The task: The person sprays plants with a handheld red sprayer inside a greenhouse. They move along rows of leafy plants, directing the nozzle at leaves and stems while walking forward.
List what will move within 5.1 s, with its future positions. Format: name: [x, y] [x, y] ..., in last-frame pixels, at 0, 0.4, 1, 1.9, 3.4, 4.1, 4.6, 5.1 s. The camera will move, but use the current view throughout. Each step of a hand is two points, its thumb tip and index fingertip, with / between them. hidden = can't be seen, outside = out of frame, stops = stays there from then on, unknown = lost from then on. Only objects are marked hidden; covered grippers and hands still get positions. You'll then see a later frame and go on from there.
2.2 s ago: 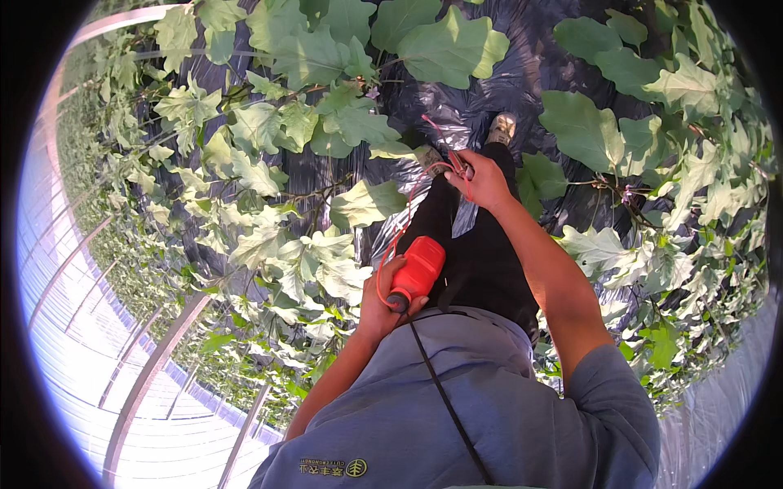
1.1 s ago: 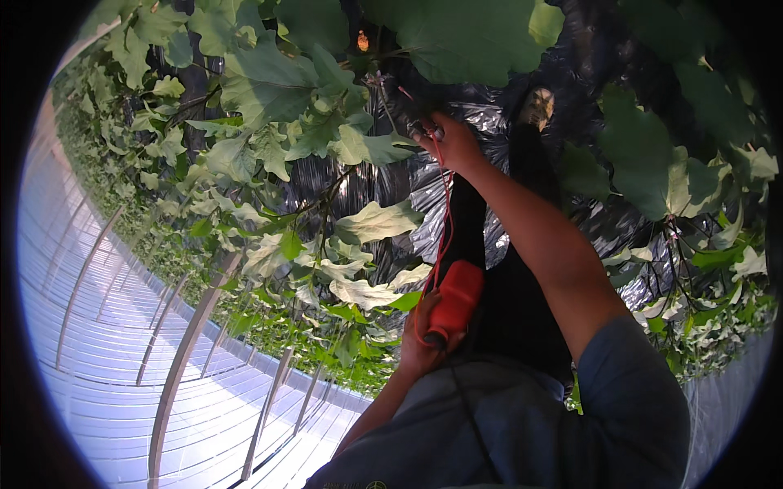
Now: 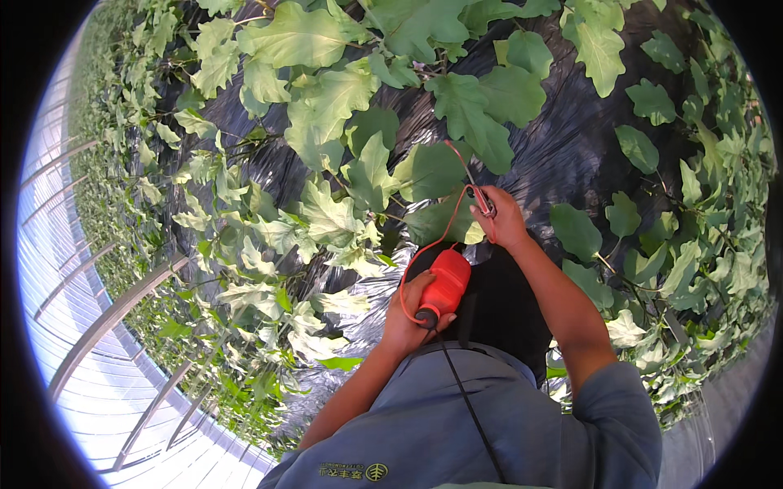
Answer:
red sprayer bottle: [444, 285] [448, 282] [481, 263] [615, 128] [672, 64] hidden hidden hidden
spray wand with red nozzle: [478, 196] [471, 154] [458, 99] [640, 68] [646, 58] hidden hidden hidden
left hand: [452, 318]/[433, 274] [463, 312]/[434, 275] [494, 294]/[468, 252] [629, 164]/[607, 111] [691, 90]/[666, 54] unknown
right hand: [472, 208]/[477, 191] [445, 133]/[442, 126] [457, 134]/[456, 114] [633, 74]/[634, 67] [646, 63]/[644, 50] unknown

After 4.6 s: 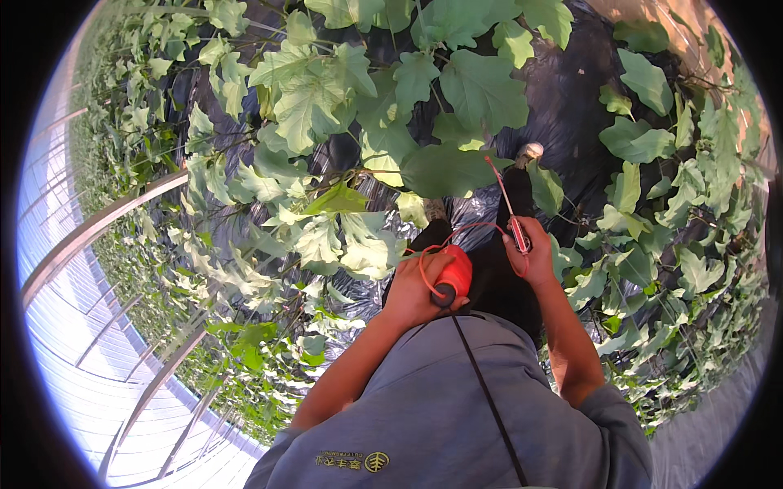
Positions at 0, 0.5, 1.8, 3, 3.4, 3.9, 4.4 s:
red sprayer bottle: [451, 274] [571, 177] [607, 75] [603, 48] outside hidden hidden
spray wand with red nozzle: [514, 225] [608, 138] [548, 26] [556, 25] [668, 3] hidden hidden
left hand: [463, 301]/[451, 256] [583, 213]/[560, 161] [633, 95]/[596, 68] [629, 66]/[591, 40] [675, 6]/outside unknown
right hand: [507, 238]/[513, 218] [601, 152]/[604, 135] [544, 31]/[540, 25] [556, 31]/[551, 25] [667, 9]/outside unknown

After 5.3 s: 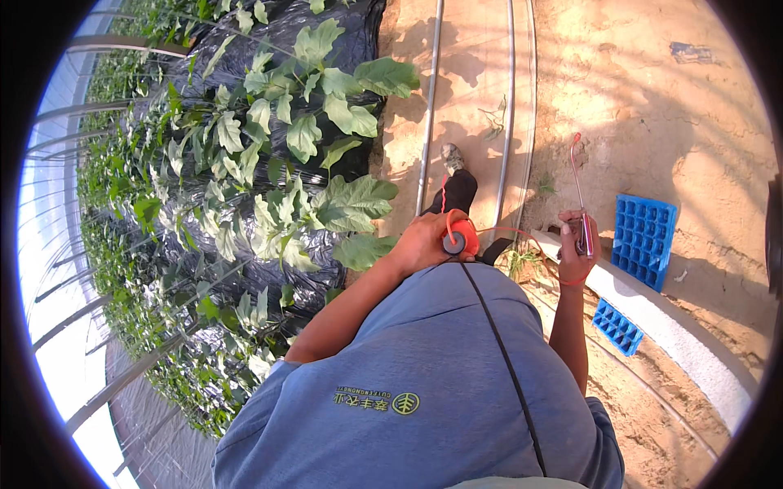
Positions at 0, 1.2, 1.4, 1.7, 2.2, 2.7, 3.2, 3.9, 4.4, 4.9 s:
red sprayer bottle: [460, 238] outside outside outside outside outside outside outside outside outside
spray wand with red nozzle: [584, 222] outside outside outside outside outside outside [277, 39] [297, 82] [301, 81]
left hand: [469, 259]/[468, 218] outside outside outside outside outside outside outside/[298, 7] outside outside
right hand: [563, 227]/[570, 213] outside outside outside outside outside outside [282, 32]/[279, 39] [300, 76]/[300, 82] [312, 80]/[313, 83]

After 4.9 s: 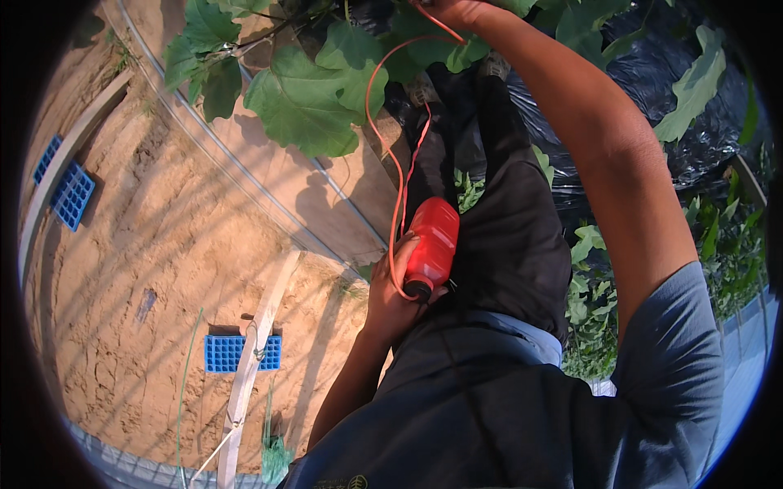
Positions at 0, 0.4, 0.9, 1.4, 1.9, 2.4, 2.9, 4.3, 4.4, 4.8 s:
red sprayer bottle: [429, 248] [431, 253] [440, 256] [592, 270] [685, 261] [748, 215] [761, 202] hidden hidden hidden
spray wand with red nozzle: outside outside [526, 175] [642, 227] [709, 234] [746, 218] [763, 206] hidden hidden hidden
left hand: [444, 293]/[416, 237] [447, 296]/[421, 240] [460, 299]/[441, 232] [582, 303]/[612, 236] [665, 294]/[698, 235] [731, 257]/[756, 205] [753, 239]/[763, 173] unknown
right hand: [403, 9]/[413, 4] [404, 13]/outside [514, 187]/[528, 162] [629, 233]/[648, 218] [699, 234]/[712, 225] [736, 215]/[746, 206] [760, 205]/[763, 197] unknown

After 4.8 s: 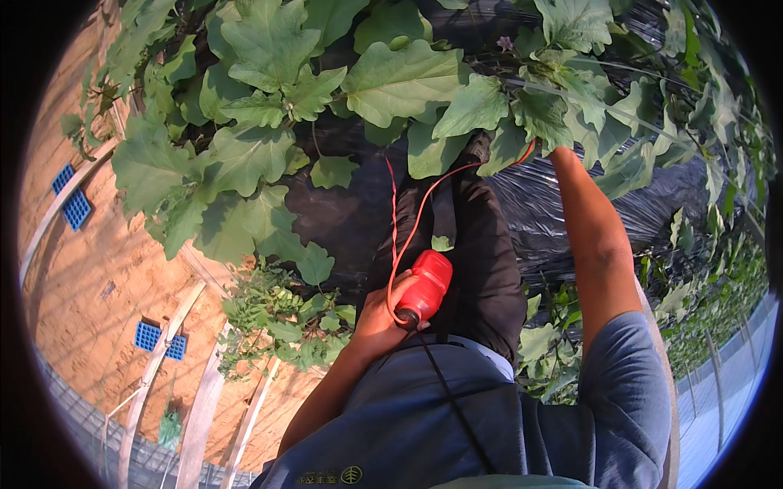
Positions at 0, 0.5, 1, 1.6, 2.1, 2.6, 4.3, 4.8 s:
red sprayer bottle: [422, 287] [436, 285] [501, 288] [633, 310] [686, 292] [730, 268] [742, 235] [740, 237]
spray wand with red nozzle: [564, 197] [577, 225] [588, 253] [652, 275] [691, 274] [725, 286] [722, 127] [721, 124]
left hand: [428, 327]/[416, 277] [440, 326]/[432, 273] [487, 326]/[514, 270] [611, 336]/[645, 294] [671, 316]/[695, 280] [722, 287]/[737, 252] [744, 259]/[743, 226] [741, 261]/[742, 231]
right hand: [526, 118]/[532, 109] [532, 136]/[536, 127] [575, 256]/[587, 249] [646, 277]/[653, 269] [686, 274]/[690, 268] [725, 281]/[724, 276] [722, 128]/[718, 127] [722, 124]/[717, 124]

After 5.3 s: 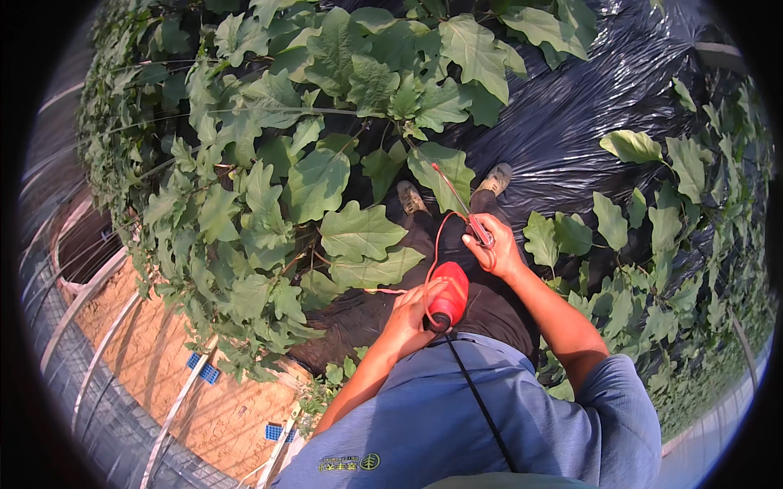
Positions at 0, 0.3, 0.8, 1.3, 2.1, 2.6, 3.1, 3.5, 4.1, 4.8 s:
red sprayer bottle: [445, 295] [509, 273] [610, 161] [597, 107] [605, 114] [606, 40] [681, 38] [724, 55] hidden hidden
spray wand with red nozzle: [475, 224] [586, 218] [668, 149] outside outside [673, 43] [739, 137] hidden hidden hidden
left hand: [447, 329]/[446, 281] [500, 306]/[515, 257] [612, 208]/[615, 133] [614, 150]/[587, 86] [633, 151]/[594, 104] [610, 74]/[602, 20] [681, 49]/[677, 24] unknown
right hand: [465, 237]/[471, 220] [569, 228]/[579, 212] [653, 156]/[658, 144] outside outside [664, 46]/[671, 39] [734, 134]/[737, 136] unknown

